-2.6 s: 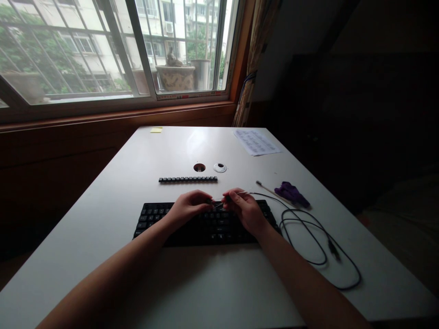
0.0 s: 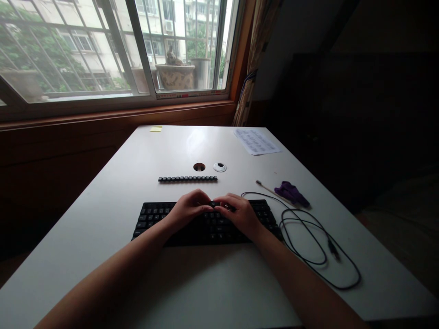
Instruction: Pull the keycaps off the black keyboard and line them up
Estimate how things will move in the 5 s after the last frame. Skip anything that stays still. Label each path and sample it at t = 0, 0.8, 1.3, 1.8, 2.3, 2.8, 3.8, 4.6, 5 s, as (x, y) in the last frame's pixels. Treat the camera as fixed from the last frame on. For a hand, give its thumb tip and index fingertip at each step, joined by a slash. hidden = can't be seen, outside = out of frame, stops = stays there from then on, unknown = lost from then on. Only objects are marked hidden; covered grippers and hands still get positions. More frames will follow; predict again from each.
wire keycap puller: (229, 207) (250, 179) (232, 177) (230, 176) (229, 177) (229, 177) (229, 177) (245, 175) (253, 192)
black keycap: (213, 204) (231, 180) (222, 180) stops
left hand: (213, 209)/(209, 203) (211, 201)/(212, 205) (210, 202)/(213, 206) (211, 202)/(213, 208) (211, 202)/(213, 208) (212, 203)/(213, 208) (212, 203)/(213, 208) (214, 206)/(213, 210) (206, 204)/(208, 223)
right hand: (217, 208)/(214, 203) (234, 184)/(234, 180) (225, 182)/(224, 180) (223, 180)/(222, 177) (222, 180)/(220, 176) (222, 179)/(220, 176) (222, 180)/(220, 175) (242, 169)/(236, 174) (254, 181)/(247, 184)

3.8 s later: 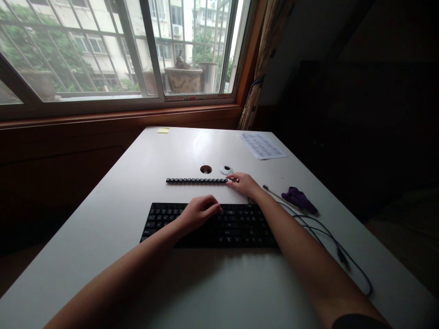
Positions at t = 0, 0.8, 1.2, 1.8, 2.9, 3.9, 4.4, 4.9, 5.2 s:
wire keycap puller: (235, 180) (254, 179) (262, 196) (259, 197) (259, 198) (260, 198) stops
left hand: (221, 206)/(221, 211) (222, 209)/(221, 213) (214, 207)/(216, 226) (218, 215)/(222, 213) stops
right hand: (228, 183)/(226, 178) (251, 173)/(244, 177) (264, 186)/(256, 189) (262, 190)/(257, 195) (253, 197)/(254, 204) (259, 190)/(256, 197) (260, 189)/(256, 195) (261, 188)/(258, 195) (264, 187)/(260, 194)

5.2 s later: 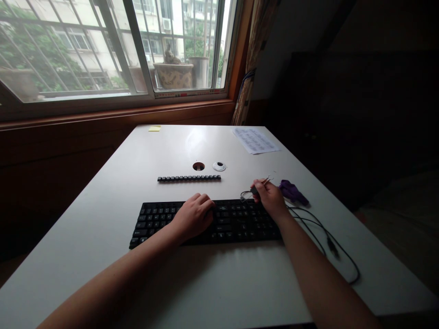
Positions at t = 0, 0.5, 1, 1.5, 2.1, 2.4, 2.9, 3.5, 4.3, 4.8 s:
wire keycap puller: (254, 192) (254, 191) (236, 198) (232, 199) (232, 199) (238, 196) (236, 196) stops
black keycap: hidden hidden hidden (214, 210) (213, 207) (211, 202) (208, 200) (208, 201) stops
left hand: (211, 212)/(215, 209) (211, 213)/(216, 209) (218, 217)/(219, 207) (216, 214)/(216, 208) (211, 211)/(213, 205) (211, 207)/(211, 201) stops
right hand: (256, 181)/(253, 188) (255, 181)/(252, 188) (237, 188)/(233, 195) (234, 190)/(230, 197) (236, 191)/(230, 196) (241, 186)/(236, 192) (239, 188)/(234, 194) (237, 189)/(233, 195) stops

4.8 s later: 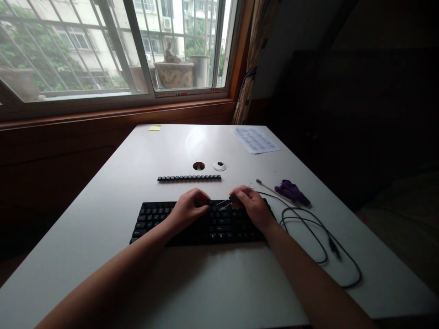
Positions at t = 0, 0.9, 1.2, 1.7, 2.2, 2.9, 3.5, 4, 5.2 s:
wire keycap puller: (233, 198) (235, 195) (243, 198) (229, 211) (228, 209) (241, 184) (234, 175) stops
black keycap: (210, 203) (212, 202) (209, 203) (213, 205) (215, 205) (229, 183) (224, 177) stops
left hand: (208, 207)/(209, 202) (210, 206)/(210, 201) (211, 208)/(211, 203) (211, 210)/(211, 205) (212, 211)/(211, 205) (211, 209)/(213, 211) stops
right hand: (236, 190)/(233, 196) (240, 188)/(233, 192) (237, 195)/(229, 194) (219, 209)/(216, 205) (219, 210)/(217, 206) (232, 185)/(231, 183) (227, 177)/(227, 176) (226, 179)/(224, 176) (225, 178)/(223, 175)

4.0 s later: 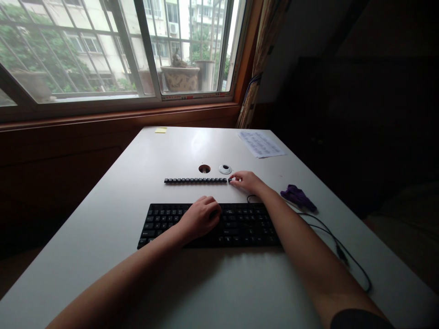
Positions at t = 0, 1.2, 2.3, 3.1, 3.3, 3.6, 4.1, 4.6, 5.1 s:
wire keycap puller: (237, 179) (236, 179) (236, 179) (245, 173) (252, 175) (256, 192) (284, 212) (268, 206) (241, 205)
left hand: (218, 214)/(220, 215) (218, 214)/(221, 215) (218, 214)/(221, 215) (219, 214)/(222, 215) (218, 215)/(222, 215) (219, 216)/(222, 215) (147, 187)/(150, 188) (150, 199)/(152, 198) (150, 204)/(152, 205)
right hand: (232, 182)/(230, 179) (230, 182)/(228, 179) (230, 182)/(228, 178) (238, 170)/(235, 173) (247, 172)/(239, 173) (256, 183)/(245, 185) (292, 202)/(280, 203) (271, 205)/(266, 199) (246, 206)/(247, 203)

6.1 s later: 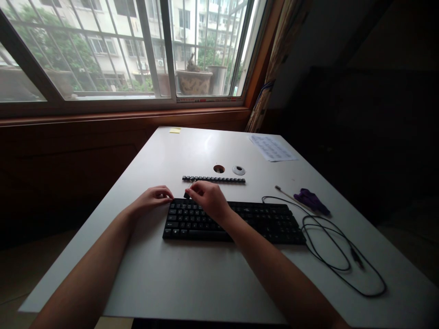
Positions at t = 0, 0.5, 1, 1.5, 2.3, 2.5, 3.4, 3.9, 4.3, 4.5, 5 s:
wire keycap puller: (188, 194) (173, 194) (176, 193) (180, 193) (188, 183) (189, 183) (195, 182) (194, 183) stops
black keycap: (173, 206) (173, 206) (173, 206) (173, 205) (175, 194) (176, 193) (172, 188) (170, 185) (171, 189) (172, 191) hidden
left hand: (172, 199)/(174, 200) (172, 199)/(173, 199) (172, 199)/(173, 201) (172, 200)/(173, 201) (176, 201)/(179, 187) (177, 197)/(178, 188) (170, 187)/(171, 185) (173, 189)/(172, 181) (174, 188)/(173, 185) (172, 185)/(174, 187) (177, 190)/(174, 182)
right hand: (188, 190)/(190, 194) (170, 195)/(175, 198) (175, 196)/(179, 199) (181, 189)/(184, 195) (194, 179)/(193, 186) (195, 178)/(193, 186) (201, 178)/(199, 184) stops

